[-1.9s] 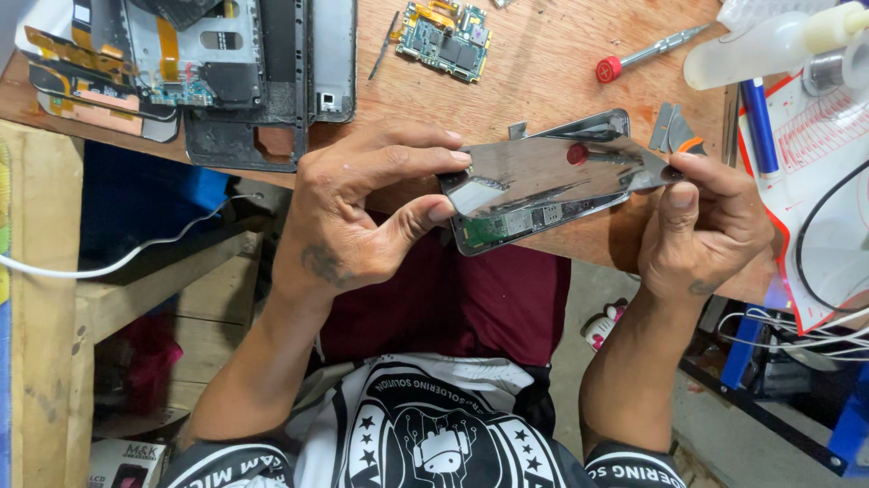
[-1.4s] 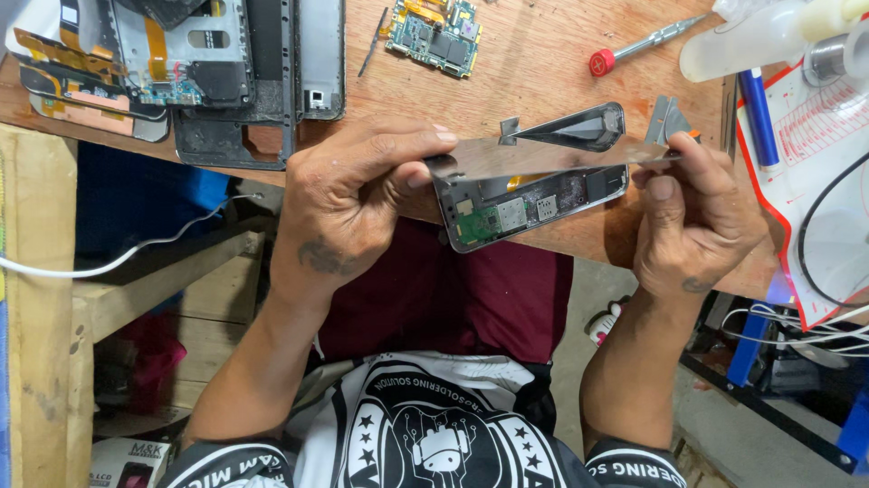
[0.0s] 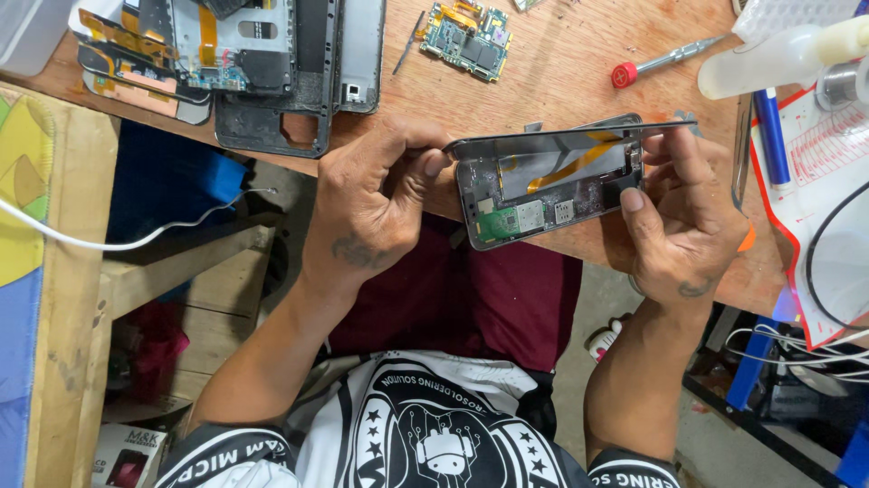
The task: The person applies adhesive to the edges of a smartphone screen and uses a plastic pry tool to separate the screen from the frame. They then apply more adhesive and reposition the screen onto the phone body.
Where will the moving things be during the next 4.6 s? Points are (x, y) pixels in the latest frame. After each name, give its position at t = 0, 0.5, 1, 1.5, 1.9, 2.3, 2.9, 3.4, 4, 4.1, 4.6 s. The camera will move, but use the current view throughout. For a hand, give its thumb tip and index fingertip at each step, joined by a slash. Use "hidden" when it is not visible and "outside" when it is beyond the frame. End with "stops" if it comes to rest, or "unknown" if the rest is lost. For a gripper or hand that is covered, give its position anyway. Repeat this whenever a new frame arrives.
black phone screen panel: (568, 138) (558, 134) (541, 124) (540, 126) (542, 129) (560, 157) (558, 176) (554, 168) (552, 165) (552, 166) (562, 165)
dark gray smartphone body: (549, 184) (549, 184) (549, 184) (549, 184) (549, 184) (549, 184) hidden hidden hidden hidden (561, 168)
left hand: (444, 151)/(439, 139) (439, 139)/(428, 136) (435, 131)/(417, 147) (451, 144)/(434, 149) (454, 141)/(443, 135) (450, 164)/(465, 144) (459, 216)/(475, 195) (451, 216)/(465, 132) (480, 238)/(458, 124) (481, 237)/(459, 120) (484, 232)/(489, 114)
right hand: (629, 190)/(678, 136) (639, 168)/(663, 139) (624, 147)/(647, 127) (628, 139)/(637, 132) (635, 138)/(644, 129) (647, 150)/(663, 136) (648, 174)/(673, 135) (647, 157)/(659, 125) (644, 156)/(661, 139) (641, 159)/(661, 138) (614, 168)/(662, 123)

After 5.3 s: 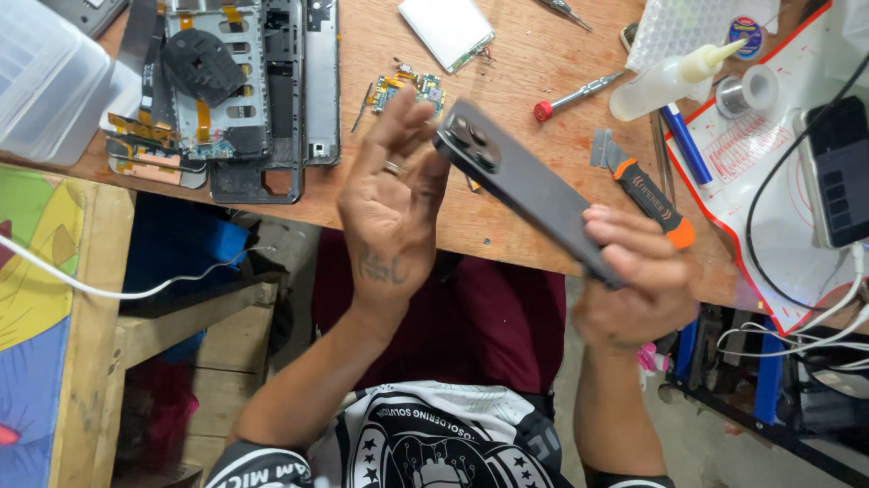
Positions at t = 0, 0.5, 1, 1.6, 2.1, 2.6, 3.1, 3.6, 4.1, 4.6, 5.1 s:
dark gray smartphone body: (530, 194) (401, 150) (425, 168) (457, 188) (448, 193) (451, 194) (446, 197) (445, 200) stops
metal razor blade: (597, 148) (597, 148) (597, 148) (586, 151) (568, 158) (520, 177) (497, 171) (505, 181) (507, 184) (509, 184) (515, 188)
left hand: (446, 166)/(438, 124) (389, 154)/(393, 110) (416, 175)/(410, 133) (470, 222)/(442, 184) (463, 224)/(437, 195) (467, 225)/(442, 198) (467, 228)/(442, 201) (465, 232)/(449, 211) (465, 237)/(448, 216) (466, 240)/(453, 218) (465, 246)/(446, 216)
right hand: (584, 247)/(608, 252) (593, 214)/(617, 184) (606, 173)/(631, 173) (592, 156)/(611, 144) (563, 173)/(592, 169) (534, 182)/(548, 168) (511, 176)/(522, 162) (516, 184)/(529, 171) (520, 184)/(530, 173) (526, 189)/(527, 178) (532, 193)/(530, 176)

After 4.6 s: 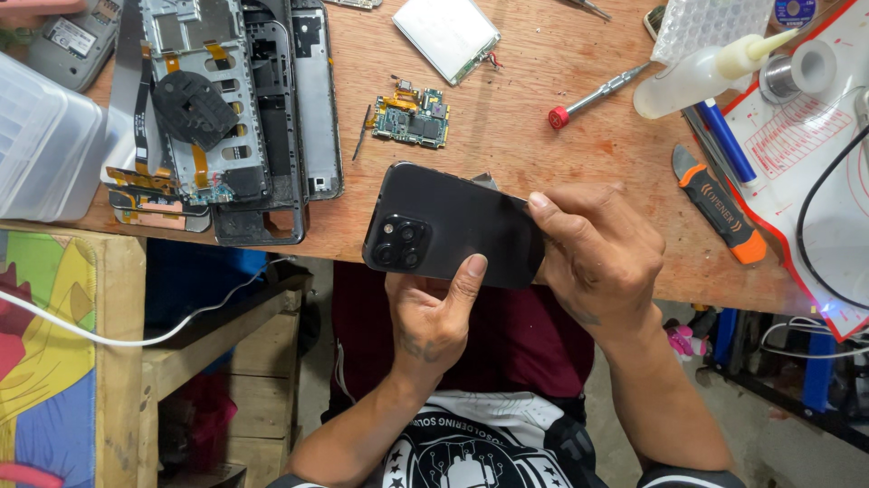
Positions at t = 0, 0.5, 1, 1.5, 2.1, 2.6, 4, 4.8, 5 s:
dark gray smartphone body: (455, 225) (457, 228) (451, 237) (448, 247) (455, 244) (460, 230) stops
metal razor blade: (521, 202) (528, 205) (523, 215) (525, 231) (531, 229) (533, 200) (523, 190) (521, 197) (523, 197)
translucent squeeze bottle with yellow nozzle: (701, 77) (701, 77) (701, 77) (701, 77) (701, 77) (701, 77) (650, 223) (705, 113) (669, 130)
left hand: (479, 262)/(465, 239) (479, 268)/(457, 237) (454, 253)/(452, 231) (466, 239)/(457, 220) (453, 235)/(440, 207) (452, 236)/(460, 198) (437, 239)/(457, 216) (456, 246)/(458, 219) (456, 246)/(465, 224)
right hand: (539, 208)/(538, 201) (547, 211)/(541, 200) (539, 220)/(547, 214) (539, 237)/(545, 232) (552, 244)/(553, 225) (678, 160)/(719, 126) (634, 233)/(655, 196) (666, 141)/(731, 99) (630, 146)/(710, 101)

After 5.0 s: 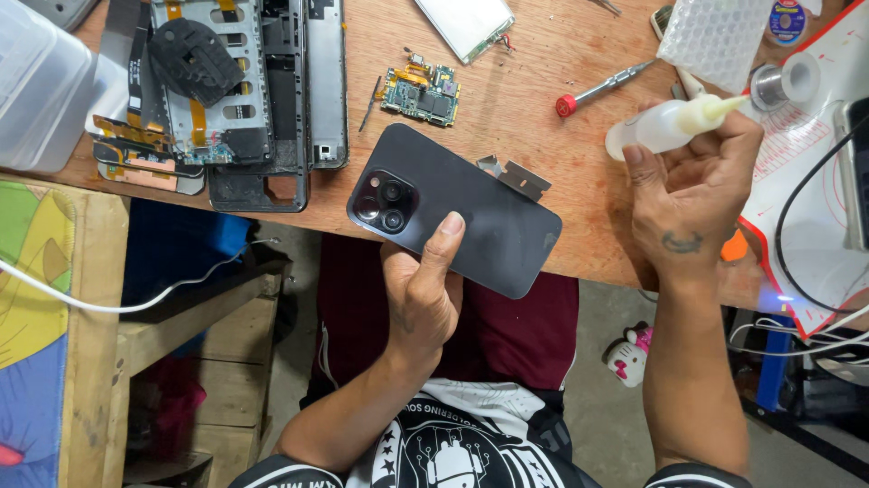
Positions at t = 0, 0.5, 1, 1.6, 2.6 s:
metal razor blade: (524, 180) (529, 200) (528, 218) stops
left hand: (454, 225)/(463, 205) (458, 221)/(462, 198) (455, 213)/(475, 198) (449, 202)/(467, 188) (447, 204)/(466, 192)
right hand: (627, 139)/(704, 101) (555, 220)/(563, 193) (545, 223)/(543, 203) (540, 234)/(544, 218) (541, 237)/(543, 216)

